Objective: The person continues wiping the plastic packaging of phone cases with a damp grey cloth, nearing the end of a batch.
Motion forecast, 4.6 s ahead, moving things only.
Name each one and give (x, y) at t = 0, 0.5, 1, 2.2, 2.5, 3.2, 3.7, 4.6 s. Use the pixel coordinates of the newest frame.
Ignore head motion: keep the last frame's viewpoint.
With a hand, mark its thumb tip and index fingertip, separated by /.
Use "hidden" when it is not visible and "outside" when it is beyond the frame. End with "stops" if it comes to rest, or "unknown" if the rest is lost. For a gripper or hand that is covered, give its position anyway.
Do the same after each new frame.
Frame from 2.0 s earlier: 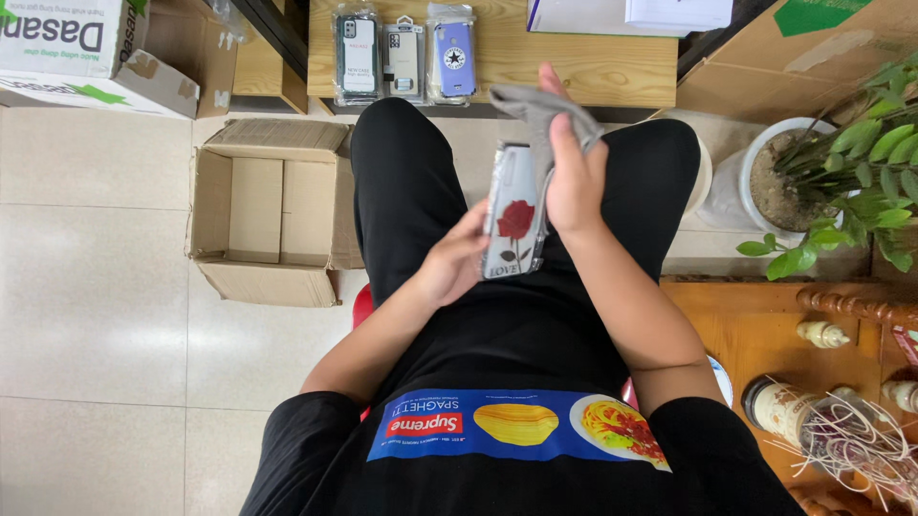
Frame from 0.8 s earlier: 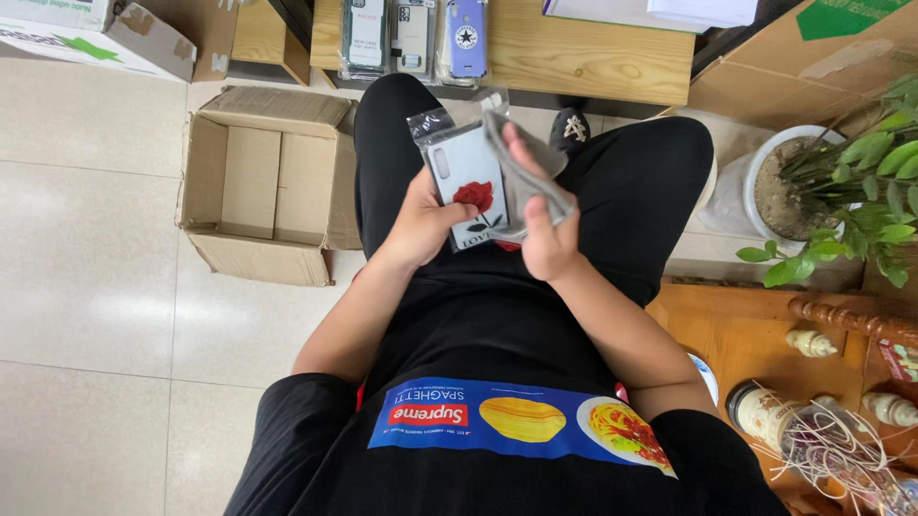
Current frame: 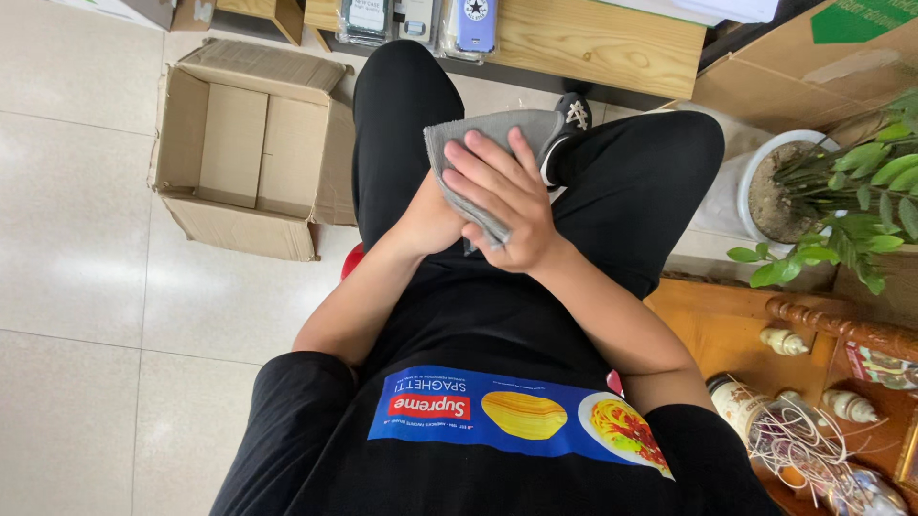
packaged rose LOVE phone case: (479, 199) (487, 204) (496, 209) (486, 231) (481, 195) (498, 223) (489, 234) (502, 242)
grey cloth: (485, 161) (514, 177) (564, 168) (553, 185) (548, 160) (556, 151) (520, 162) (551, 147)
left hand: (497, 197)/(505, 161) (507, 228)/(527, 210) (515, 196)/(519, 126) (494, 216)/(508, 150) (491, 181)/(486, 104) (505, 215)/(514, 136) (494, 211)/(506, 145) (508, 245)/(524, 163)
right hand: (460, 241)/(443, 180) (490, 240)/(475, 186) (593, 161)/(571, 150) (562, 195)/(541, 158) (548, 206)/(536, 148) (573, 142)/(553, 139) (520, 208)/(501, 164) (552, 155)/(535, 125)

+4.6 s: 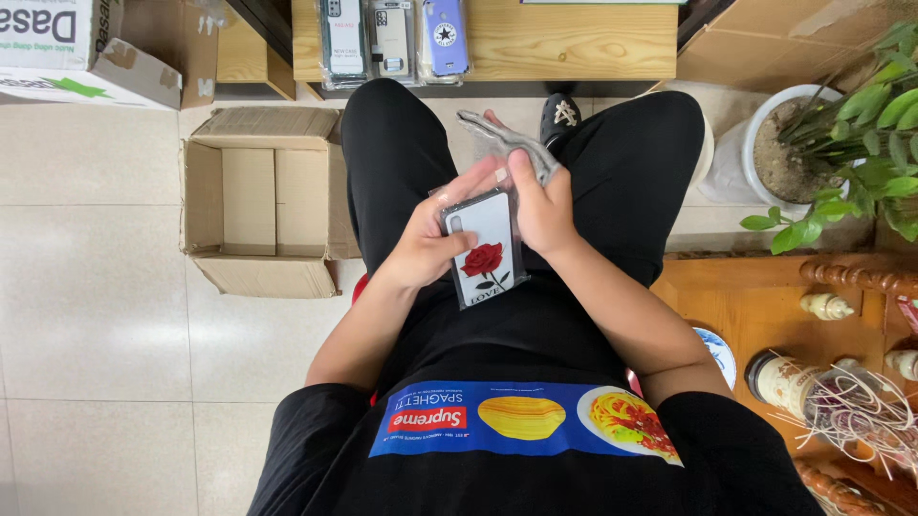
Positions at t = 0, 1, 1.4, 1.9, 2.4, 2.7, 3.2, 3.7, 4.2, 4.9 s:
packaged rose LOVE phone case: (482, 247) (436, 97) (429, 107) (421, 119) (469, 174) (499, 200) (458, 130) (493, 178) (504, 164) (479, 152)
grey cloth: (516, 148) (458, 180) (488, 153) (493, 167) (487, 161) (549, 117) (511, 178) (566, 124) (566, 120) (480, 160)
left hand: (488, 248)/(488, 168) (394, 123)/(442, 77) (487, 213)/(500, 150) (392, 132)/(408, 94) (464, 174)/(468, 121) (473, 211)/(489, 169) (422, 140)/(446, 88) (459, 187)/(480, 150) (476, 172)/(472, 119) (442, 157)/(471, 118)
right hand: (518, 155)/(498, 129) (445, 266)/(421, 204) (475, 168)/(460, 93) (489, 238)/(467, 163) (458, 194)/(456, 118) (575, 122)/(555, 41) (508, 218)/(505, 148) (619, 135)/(579, 86) (568, 148)/(562, 88) (461, 192)/(461, 122)

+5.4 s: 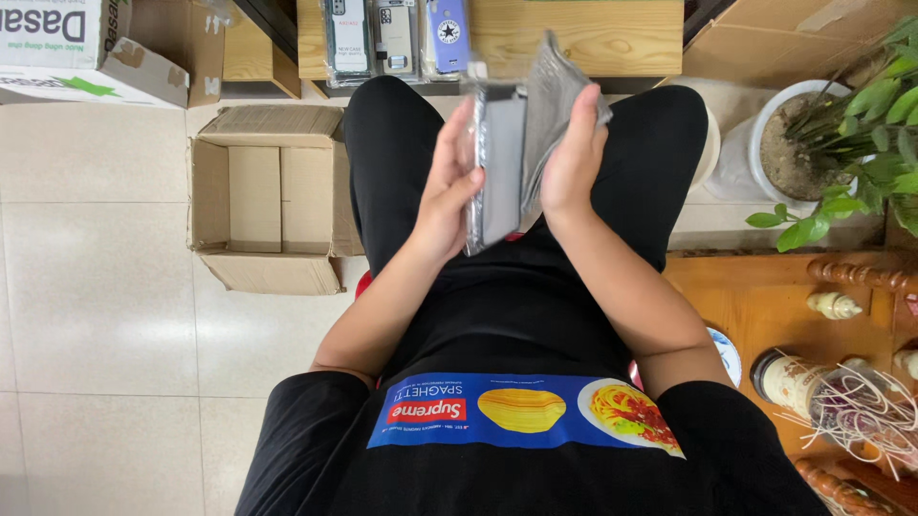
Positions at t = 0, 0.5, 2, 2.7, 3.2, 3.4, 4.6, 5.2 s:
packaged rose LOVE phone case: (495, 166) (504, 104) (511, 204) (421, 96) (428, 117) (432, 126) (383, 122) (436, 104)
grey cloth: (552, 122) (493, 165) (528, 146) (470, 225) (497, 152) (525, 125) (467, 197) (450, 222)
left hand: (481, 178)/(471, 110) (462, 171)/(489, 113) (480, 210)/(515, 157) (399, 78)/(392, 43) (479, 149)/(465, 92) (413, 97)/(424, 56) (323, 95)/(349, 59) (391, 97)/(406, 37)
right hand: (598, 97)/(583, 105) (493, 204)/(493, 122) (558, 163)/(524, 89) (486, 261)/(454, 205) (515, 171)/(482, 106) (581, 107)/(527, 73) (476, 248)/(456, 197) (466, 283)/(440, 217)

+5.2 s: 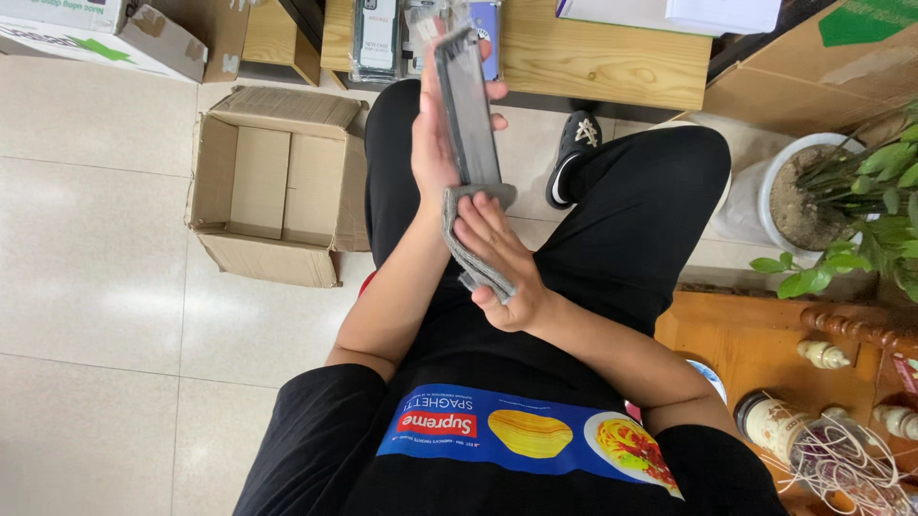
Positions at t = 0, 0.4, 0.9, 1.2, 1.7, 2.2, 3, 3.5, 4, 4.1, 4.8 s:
packaged rose LOVE phone case: (468, 115) (528, 112) (501, 197) (500, 239) (496, 234) (496, 208) (488, 276) (491, 200) (485, 197) (484, 196) (478, 193)
grey cloth: (470, 238) (509, 187) (597, 176) (518, 169) (521, 169) (565, 182) (515, 184) (553, 181) (520, 169) (519, 170) (585, 158)
left hand: (424, 104)/(444, 43) (507, 139)/(519, 93) (508, 184)/(514, 127) (518, 217)/(525, 198) (500, 214)/(509, 167) (501, 201)/(509, 124) (508, 227)/(525, 191) (497, 201)/(490, 119) (509, 205)/(524, 169) (510, 208)/(523, 167) (469, 168)/(458, 126)
right hand: (481, 302)/(460, 230) (509, 254)/(504, 152) (652, 184)/(632, 138) (499, 230)/(482, 170) (517, 221)/(496, 171) (569, 249)/(544, 175) (488, 258)/(468, 195) (595, 174)/(586, 167) (517, 198)/(523, 146) (516, 192)/(522, 146) (635, 133)/(600, 136)

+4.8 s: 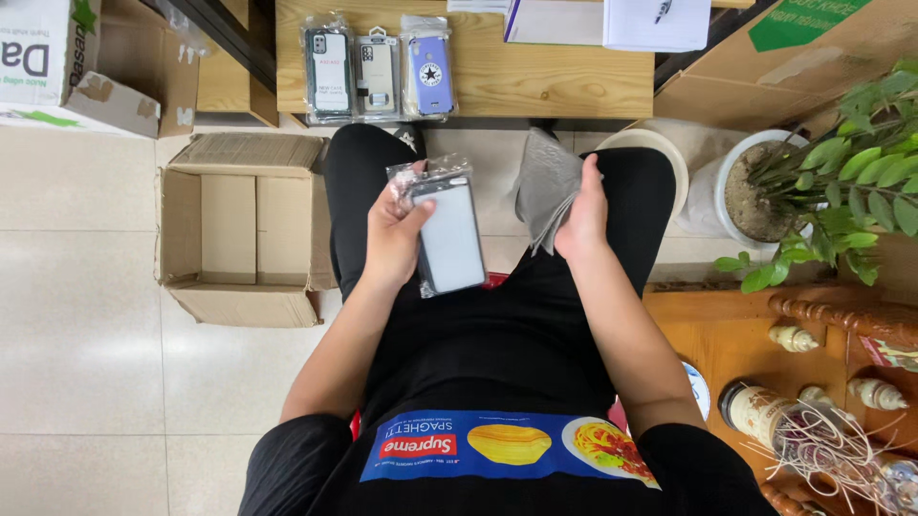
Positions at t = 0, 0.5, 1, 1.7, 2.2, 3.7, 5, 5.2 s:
packaged rose LOVE phone case: (446, 232) (443, 216) (427, 163) outside outside (429, 224) (416, 244) (411, 241)
grey cloth: (546, 186) outside outside outside outside outside hidden hidden
stack of packaged phone cases: (478, 6) (478, 6) (478, 6) (478, 6) (478, 6) (431, 150) (475, 225) (468, 224)
left hand: (434, 209)/(419, 169) (427, 185)/(429, 170) (406, 119)/(411, 100) outside outside (426, 247)/(345, 129) (402, 203)/(451, 213) (400, 201)/(446, 211)
right hand: (590, 161)/(559, 163) outside (573, 0)/(569, 3) outside outside (432, 242)/(444, 169) (499, 276)/(516, 225) (495, 278)/(514, 226)

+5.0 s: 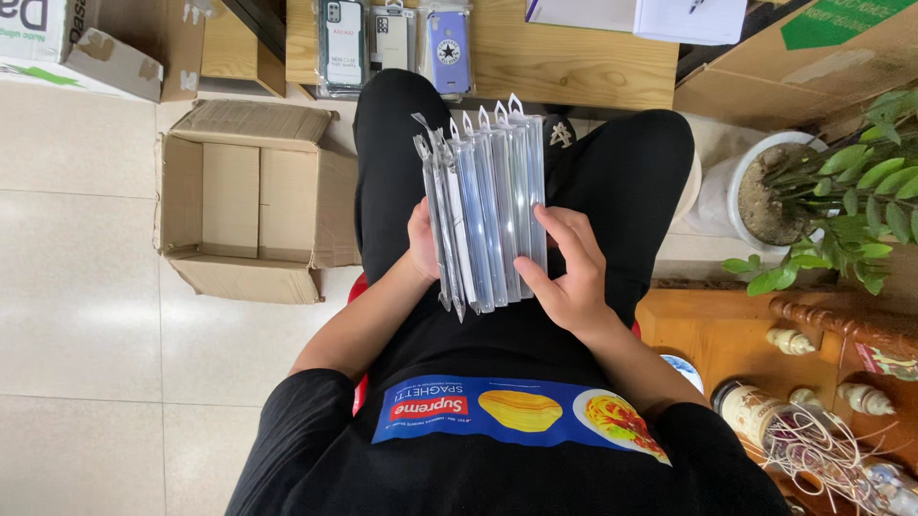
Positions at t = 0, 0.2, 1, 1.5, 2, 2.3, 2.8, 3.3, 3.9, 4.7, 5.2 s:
packaged rose LOVE phone case: (435, 226) (430, 223) (413, 222) (414, 223) (428, 223) (432, 222) (443, 223) (447, 223) (448, 234) (528, 182) (587, 150)
stack of packaged phone cases: (485, 209) (478, 208) (475, 208) (475, 207) (483, 209) (491, 205) (497, 203) (496, 202) (452, 174) (519, 122) (552, 74)
left hand: (423, 184)/(474, 198) (420, 182)/(468, 195) (421, 184)/(460, 194) (423, 188)/(458, 198) (423, 196)/(455, 205) (429, 199)/(458, 207) (434, 198)/(470, 205) (441, 199)/(477, 206) (444, 260)/(380, 140) (486, 196)/(450, 83) outside
right hand: (517, 264)/(538, 213) (513, 266)/(537, 215) (526, 260)/(547, 211) (529, 259)/(510, 233) (500, 272)/(509, 230) (518, 262)/(494, 241) (489, 275)/(495, 235) (490, 277)/(474, 253) (449, 263)/(527, 136) (512, 199)/(525, 132) (603, 137)/(568, 111)

